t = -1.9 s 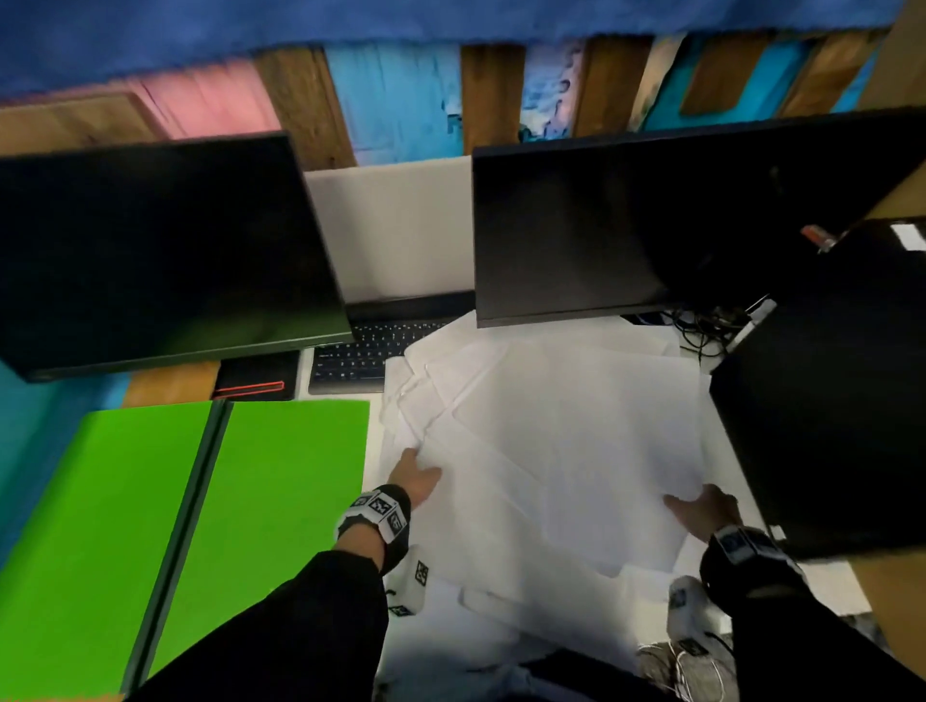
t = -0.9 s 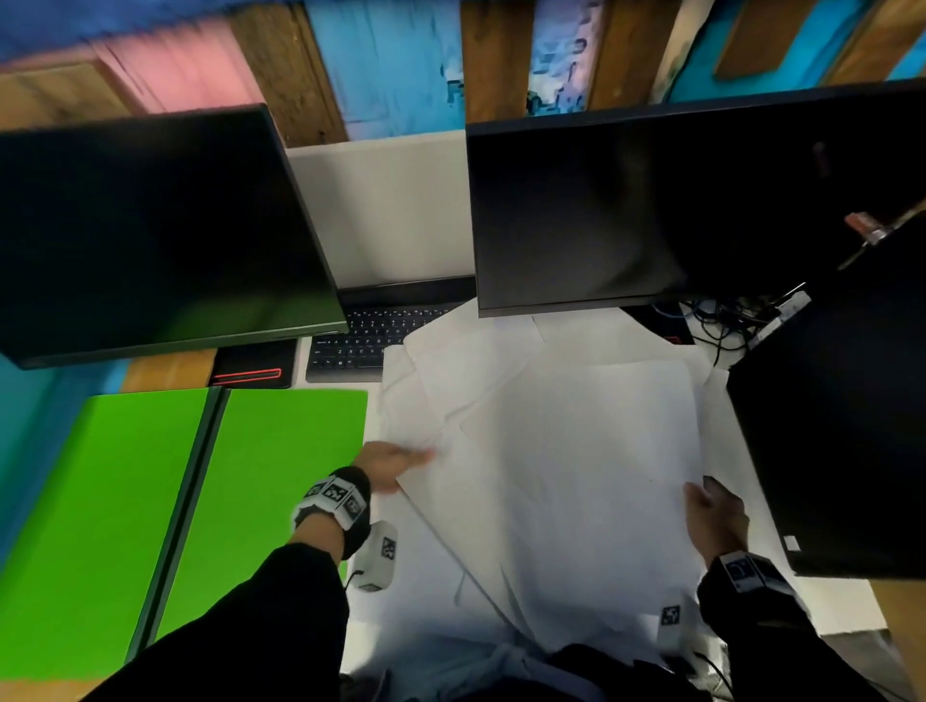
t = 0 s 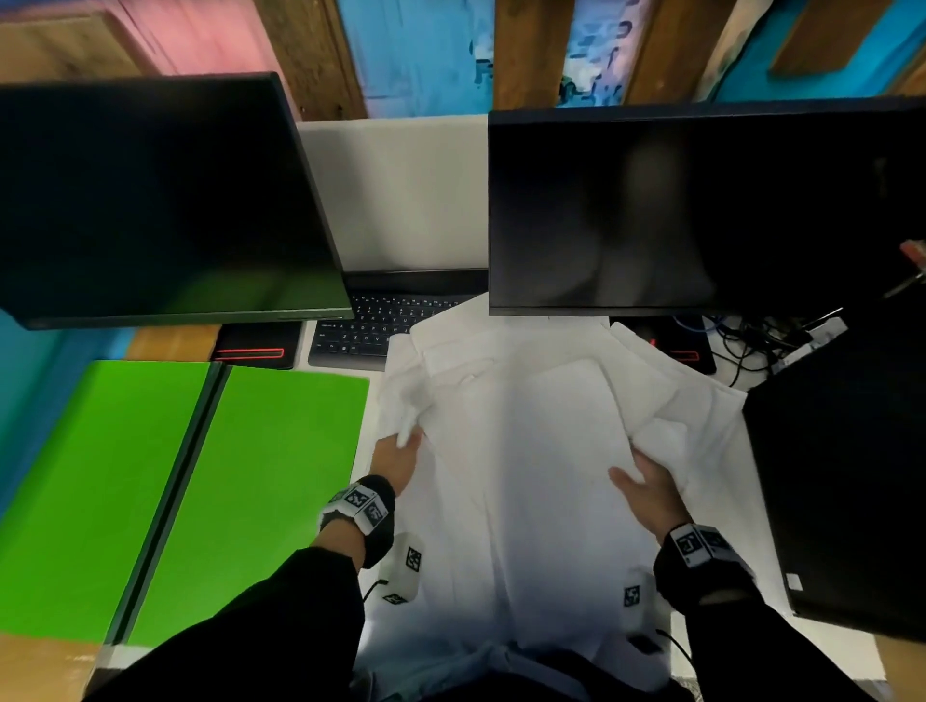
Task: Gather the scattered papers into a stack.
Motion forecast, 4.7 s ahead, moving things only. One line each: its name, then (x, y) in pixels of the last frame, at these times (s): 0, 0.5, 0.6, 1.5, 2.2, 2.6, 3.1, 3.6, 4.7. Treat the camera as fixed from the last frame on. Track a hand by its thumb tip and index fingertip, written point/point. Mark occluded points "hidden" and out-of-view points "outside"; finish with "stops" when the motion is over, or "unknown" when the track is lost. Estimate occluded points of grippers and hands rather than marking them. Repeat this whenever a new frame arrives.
left hand: (419, 432)/(424, 443) (430, 457)/(426, 466) (429, 456)/(427, 459) (461, 467)/(445, 463) (416, 477)/(413, 479) (445, 454)/(431, 452) (402, 461)/(358, 457) (395, 453)/(376, 452) (442, 467)/(445, 438)
right hand: (611, 471)/(610, 452) (607, 443)/(614, 438) (612, 441)/(612, 433) (556, 487)/(565, 478) (652, 485)/(651, 488) (629, 467)/(628, 458) (658, 487)/(661, 481) (653, 486)/(660, 474) (619, 475)/(626, 456)

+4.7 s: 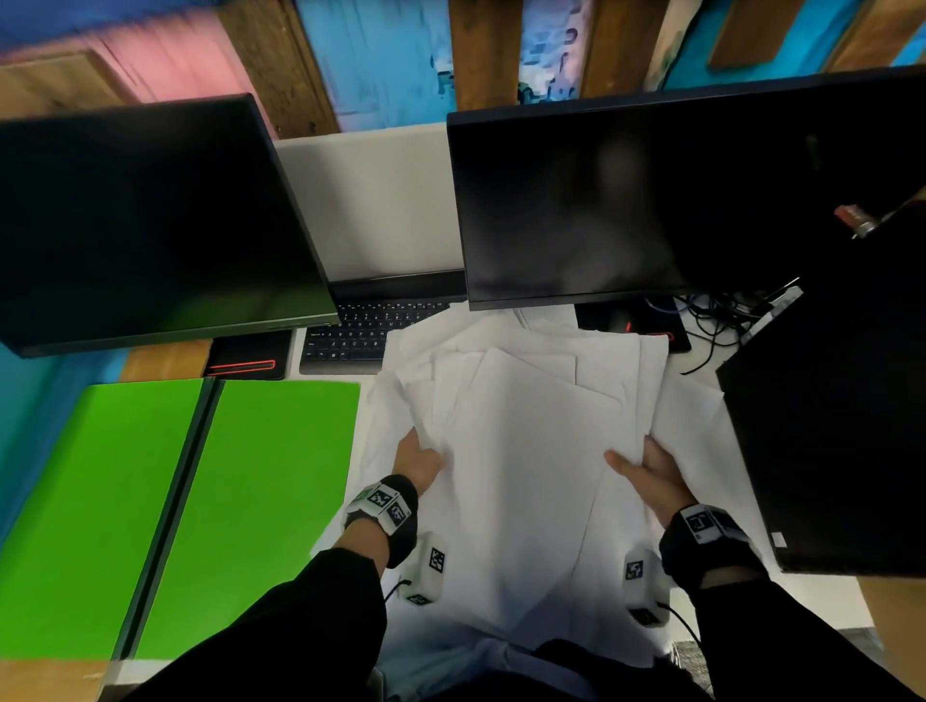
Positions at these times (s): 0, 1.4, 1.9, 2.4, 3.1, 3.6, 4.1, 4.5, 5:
stack of white paper sheets: (524, 470) (536, 471) (532, 462) (512, 464) (507, 469) (490, 465) (478, 464) (493, 455) (492, 460)
left hand: (434, 460)/(437, 432) (435, 486)/(425, 483) (406, 437)/(413, 413) (415, 474)/(415, 460) (387, 467)/(384, 452) (433, 437)/(407, 444) (412, 469)/(397, 457) (449, 460)/(420, 445) (417, 453)/(385, 449)
right hand: (605, 452)/(611, 435) (625, 474)/(644, 476) (638, 475)/(656, 471) (610, 486)/(621, 476) (610, 465)/(612, 459) (562, 468)/(572, 450) (627, 482)/(697, 475) (597, 419)/(583, 427) (571, 460)/(626, 451)

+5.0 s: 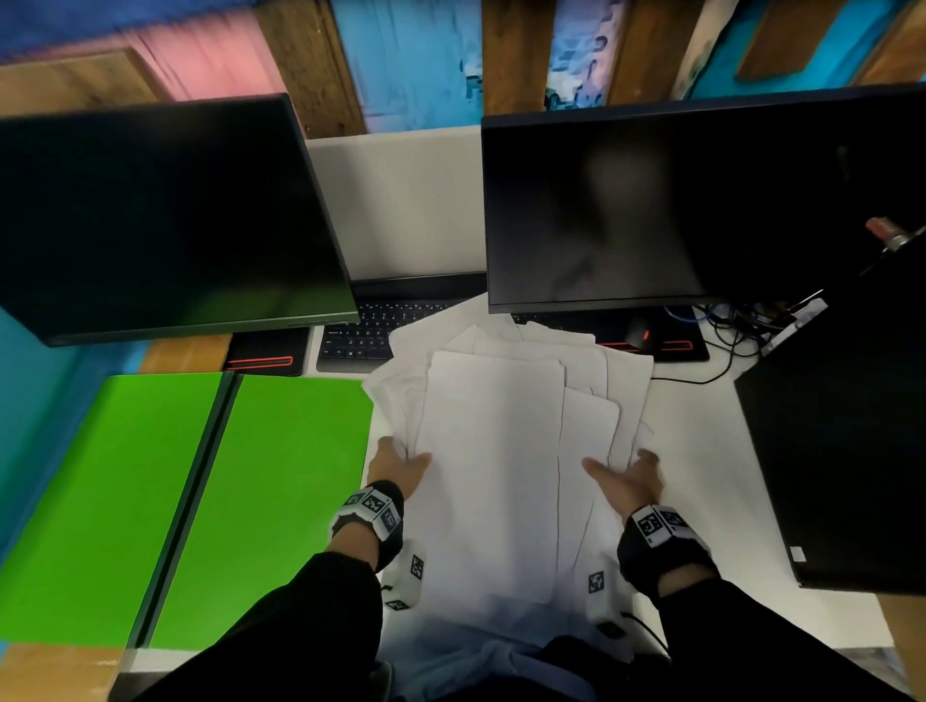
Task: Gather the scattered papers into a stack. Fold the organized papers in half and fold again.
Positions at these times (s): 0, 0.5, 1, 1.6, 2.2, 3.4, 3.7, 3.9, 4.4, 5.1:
stack of white paper sheets: (506, 463) (493, 457) (433, 436) (510, 182) (540, 238) (543, 308) (532, 354) (533, 348) (564, 326) (541, 362)
left hand: (432, 454)/(400, 448) (447, 502)/(423, 486) (387, 485)/(389, 472) (415, 307)/(409, 296) (472, 334)/(449, 330) (455, 300)/(437, 263) (404, 272)/(401, 272) (451, 263)/(430, 256) (503, 306)/(477, 265) (472, 332)/(464, 311)
right hand: (587, 466)/(642, 459) (549, 459)/(564, 444) (504, 479)/(510, 437) (590, 304)/(624, 262) (606, 330)/(625, 300) (615, 301)/(631, 277) (580, 362)/(604, 313) (583, 363)/(591, 311) (639, 278)/(647, 278) (610, 316)/(609, 303)

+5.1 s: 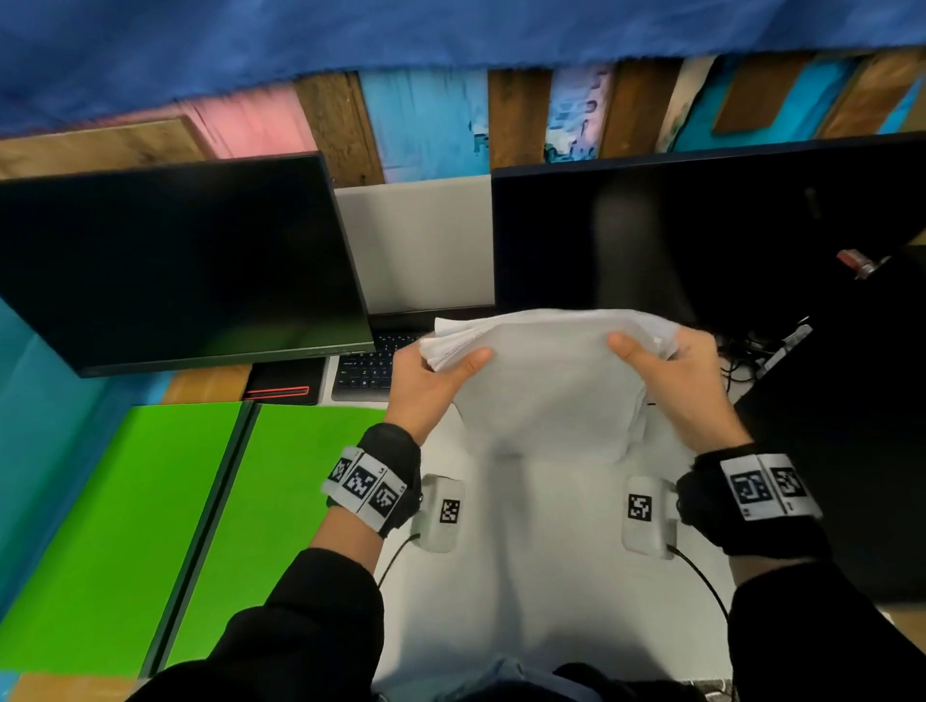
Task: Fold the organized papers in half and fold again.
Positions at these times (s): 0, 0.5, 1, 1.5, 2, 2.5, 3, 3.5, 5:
stack of white paper sheets: (550, 379) (543, 371) (512, 356) (557, 359) (547, 400) (531, 404) (537, 408) (537, 416) (561, 356)
left hand: (486, 353)/(478, 335) (507, 303)/(505, 296) (397, 317)/(396, 300) (423, 376)/(423, 364) (444, 413)/(436, 387) (433, 369)/(416, 370) (456, 404)/(427, 373) (435, 417)/(437, 398) (492, 327)/(475, 301)
right hand: (610, 336)/(609, 325) (586, 292)/(588, 285) (660, 383)/(641, 368) (645, 373)/(659, 339) (636, 411)/(648, 378) (621, 405)/(613, 361) (630, 408)/(637, 382) (623, 416)/(625, 392) (657, 322)/(651, 290)

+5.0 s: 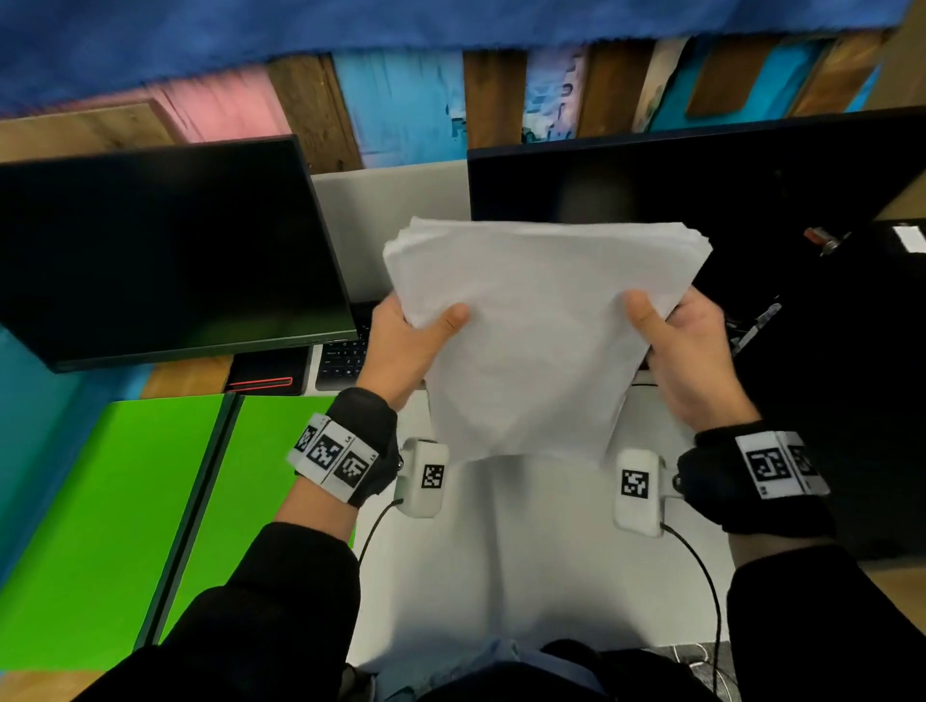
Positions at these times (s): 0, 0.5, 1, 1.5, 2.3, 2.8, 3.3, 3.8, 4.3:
stack of white paper sheets: (538, 333) (539, 360) (531, 366) (534, 371) (514, 372) (533, 406) stops
left hand: (470, 305)/(452, 281) (471, 306)/(475, 301) (438, 334)/(450, 310) (528, 339)/(506, 271) (404, 346)/(397, 326) (449, 415)/(440, 410) (438, 379)/(423, 365) (430, 368)/(408, 367) (530, 376)/(533, 368)
right hand: (630, 296)/(624, 267) (609, 315)/(600, 297) (601, 323)/(587, 308) (572, 309)/(565, 301) (629, 372)/(625, 357) (610, 408)/(619, 397) (619, 402)/(622, 370) (609, 407)/(613, 386) (600, 386)/(594, 374)

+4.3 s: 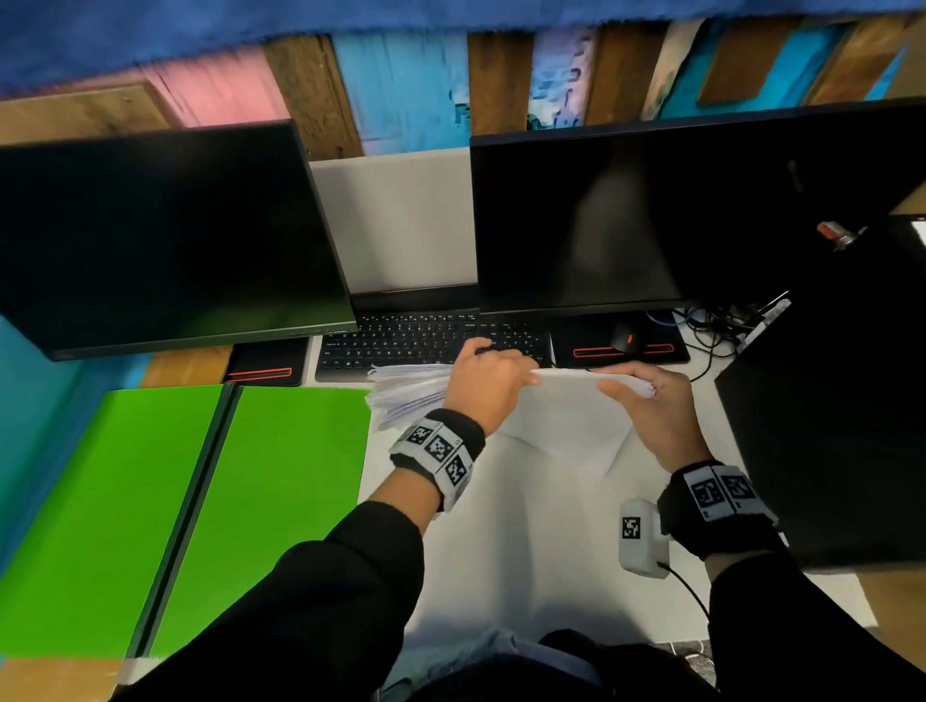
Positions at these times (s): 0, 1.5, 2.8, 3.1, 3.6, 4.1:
stack of white paper sheets: (528, 405) (555, 349) (570, 334) (542, 367) (537, 366) (559, 377)
left hand: (531, 371)/(535, 363) (479, 324)/(483, 312) (500, 300)/(501, 287) (482, 317)/(478, 310) (455, 294)/(464, 281) (492, 364)/(490, 346)
right hand: (603, 382)/(597, 370) (637, 316)/(625, 308) (629, 313)/(630, 303) (603, 344)/(604, 306) (596, 340)/(584, 318) (624, 314)/(611, 313)

